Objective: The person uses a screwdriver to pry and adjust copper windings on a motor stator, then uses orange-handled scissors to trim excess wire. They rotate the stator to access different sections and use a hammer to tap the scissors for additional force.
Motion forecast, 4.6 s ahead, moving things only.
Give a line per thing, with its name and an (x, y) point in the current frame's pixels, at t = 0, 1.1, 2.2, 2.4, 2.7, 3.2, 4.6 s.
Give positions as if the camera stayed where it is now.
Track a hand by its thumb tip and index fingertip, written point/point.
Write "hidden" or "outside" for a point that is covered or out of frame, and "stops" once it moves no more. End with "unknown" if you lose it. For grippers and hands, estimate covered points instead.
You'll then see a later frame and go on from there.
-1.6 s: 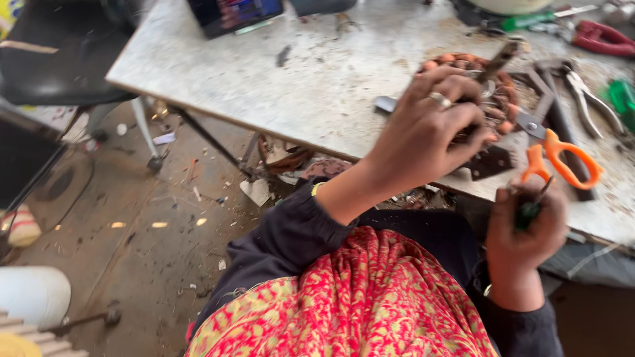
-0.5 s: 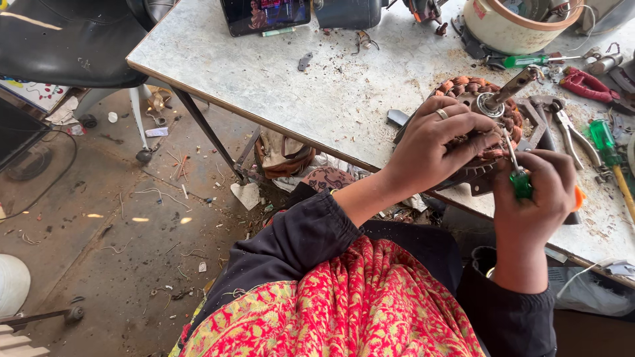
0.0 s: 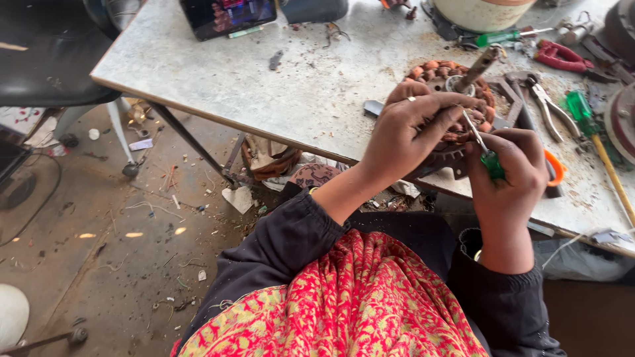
small green-handled screwdriver: (488, 157) (505, 170) (548, 234) (565, 236) (564, 234) (532, 224) (477, 183)
left hand: (459, 115)/(471, 104) (464, 144)/(472, 129) (461, 138)/(461, 131) (467, 133)/(459, 124) (462, 129)/(461, 121) (461, 100)/(452, 101) (449, 137)/(452, 120)
right hand: (473, 149)/(481, 141) (474, 165)/(493, 160) (530, 242)/(528, 229) (546, 234)/(548, 220) (550, 225)/(551, 217) (509, 223)/(515, 207) (468, 189)/(479, 163)

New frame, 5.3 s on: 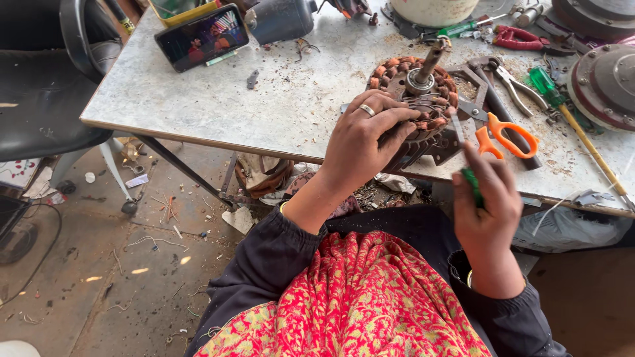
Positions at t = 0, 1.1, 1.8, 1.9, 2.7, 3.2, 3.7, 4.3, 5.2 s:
small green-handled screwdriver: (467, 172) (476, 174) (498, 197) (498, 197) (473, 198) (467, 198) (465, 203) (466, 155) (475, 123)
left hand: (412, 126)/(413, 113) (424, 123)/(415, 115) (442, 116)/(425, 120) (457, 116)/(423, 122) (410, 120)/(411, 114) (414, 110)/(413, 107) (418, 116)/(412, 98) (422, 115)/(414, 108) (417, 114)/(414, 103)
right hand: (459, 170)/(469, 143) (464, 182)/(473, 158) (483, 201)/(495, 181) (484, 200)/(497, 179) (462, 202)/(472, 178) (457, 203)/(466, 183) (454, 206)/(463, 182) (462, 167)/(456, 143) (480, 137)/(462, 116)

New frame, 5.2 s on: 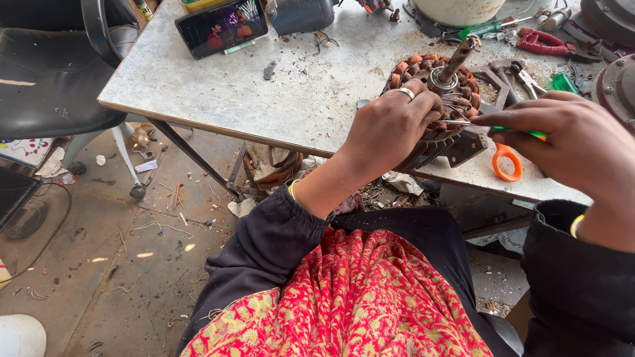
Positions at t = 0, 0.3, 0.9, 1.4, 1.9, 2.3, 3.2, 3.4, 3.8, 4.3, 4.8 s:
small green-handled screwdriver: (496, 128) (496, 142) (497, 186) (490, 178) (442, 202) (454, 142) (449, 135) (456, 134) (524, 149) (449, 137) (445, 134)
left hand: (438, 115)/(435, 104) (438, 115)/(433, 105) (435, 116)/(429, 105) (427, 116)/(435, 107) (427, 119)/(430, 112) (434, 120)/(433, 108) (433, 119)/(432, 111) (429, 119)/(428, 110) (424, 129)/(432, 124) (428, 116)/(443, 88) (426, 118)/(441, 90)
right hand: (500, 143)/(483, 120) (496, 156)/(479, 130) (499, 202)/(494, 181) (480, 188)/(485, 164) (439, 216)/(429, 194) (434, 138)/(448, 128) (433, 137)/(445, 125) (432, 130)/(438, 130) (496, 148)/(497, 145) (431, 136)/(441, 128) (429, 133)/(447, 124)

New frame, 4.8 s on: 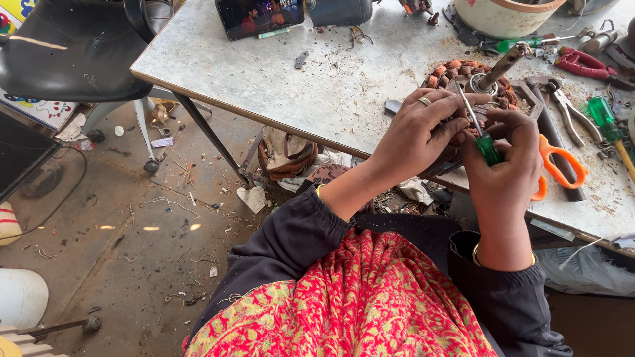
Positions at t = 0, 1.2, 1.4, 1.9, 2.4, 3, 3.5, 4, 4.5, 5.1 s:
small green-handled screwdriver: (483, 141) (517, 224) outside (578, 226) (531, 213) (523, 187) (535, 179) (527, 169) (521, 175) (497, 185)
left hand: (465, 123)/(488, 96) (470, 129)/(482, 120) (467, 124)/(480, 114) (454, 131)/(451, 120) (453, 151)/(470, 59) (475, 155)/(451, 74) (464, 150)/(445, 89) stops
right hand: (466, 138)/(486, 132) (495, 226)/(486, 213) (592, 270)/(587, 270) (552, 216)/(574, 199) (516, 220)/(534, 195) (516, 197)/(523, 168) (531, 193)/(530, 166) (525, 180)/(526, 159) (519, 188)/(521, 161) (488, 187)/(500, 170)

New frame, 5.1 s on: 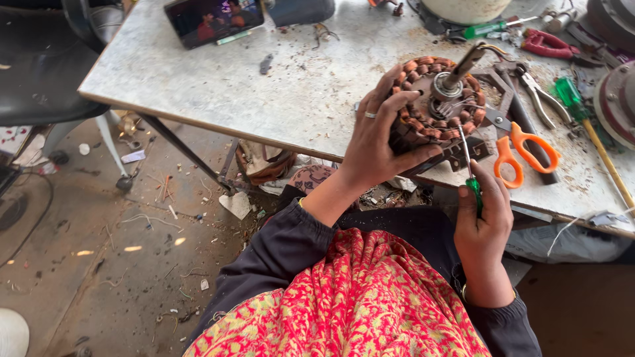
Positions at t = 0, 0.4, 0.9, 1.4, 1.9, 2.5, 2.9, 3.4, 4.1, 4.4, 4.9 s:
small green-handled screwdriver: (472, 181) (482, 193) (496, 207) stops
left hand: (438, 153)/(413, 96) (442, 153)/(433, 109) (452, 133)/(437, 128) (449, 120)/(446, 109) (459, 136)/(451, 130) (451, 119)/(444, 108) (449, 104)/(438, 101) (452, 111)/(452, 112) (440, 118)/(431, 111) (445, 121)/(436, 118) (451, 124)/(458, 103)
right hand: (464, 184)/(475, 166) (473, 197)/(482, 174) (486, 211)/(498, 193) (482, 212)/(493, 195) (486, 211)/(498, 193) (483, 210)/(495, 192) (481, 213)/(495, 192) (481, 214)/(495, 192) (488, 212)/(503, 189) (486, 212)/(501, 189) (482, 212)/(496, 189)

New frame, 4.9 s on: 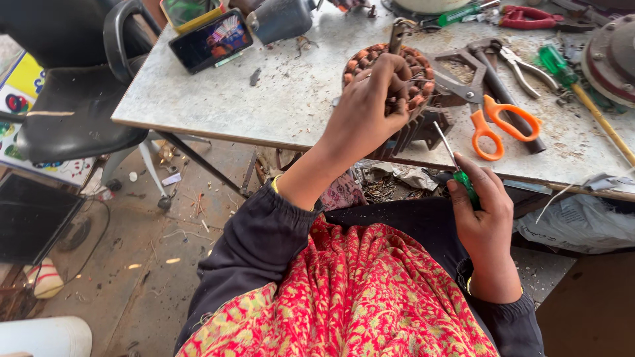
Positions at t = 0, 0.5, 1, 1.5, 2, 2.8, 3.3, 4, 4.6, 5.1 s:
small green-handled screwdriver: (460, 175) (456, 176) (455, 172) (444, 175) (440, 155) (427, 164) (426, 162) (454, 152) (448, 139) (459, 150)
motor stator with copper windings: (388, 87) (385, 92) (385, 84) (382, 84) (374, 84) (367, 83) (364, 83) (367, 81) (374, 87) (370, 86)
left hand: (405, 101)/(402, 79) (410, 108)/(411, 96) (270, 57)/(270, 41) (381, 110)/(375, 52) (401, 141)/(365, 77) (399, 145)/(363, 86) (398, 142)/(360, 86) (398, 144)/(360, 80) (387, 144)/(368, 117) (397, 136)/(388, 106)
right hand: (449, 182)/(459, 158) (447, 182)/(455, 159) (445, 179)/(454, 157) (438, 184)/(444, 157) (441, 171)/(434, 137) (423, 187)/(430, 141) (418, 170)/(433, 138) (430, 153)/(447, 136) (423, 141)/(423, 138) (436, 152)/(444, 135)

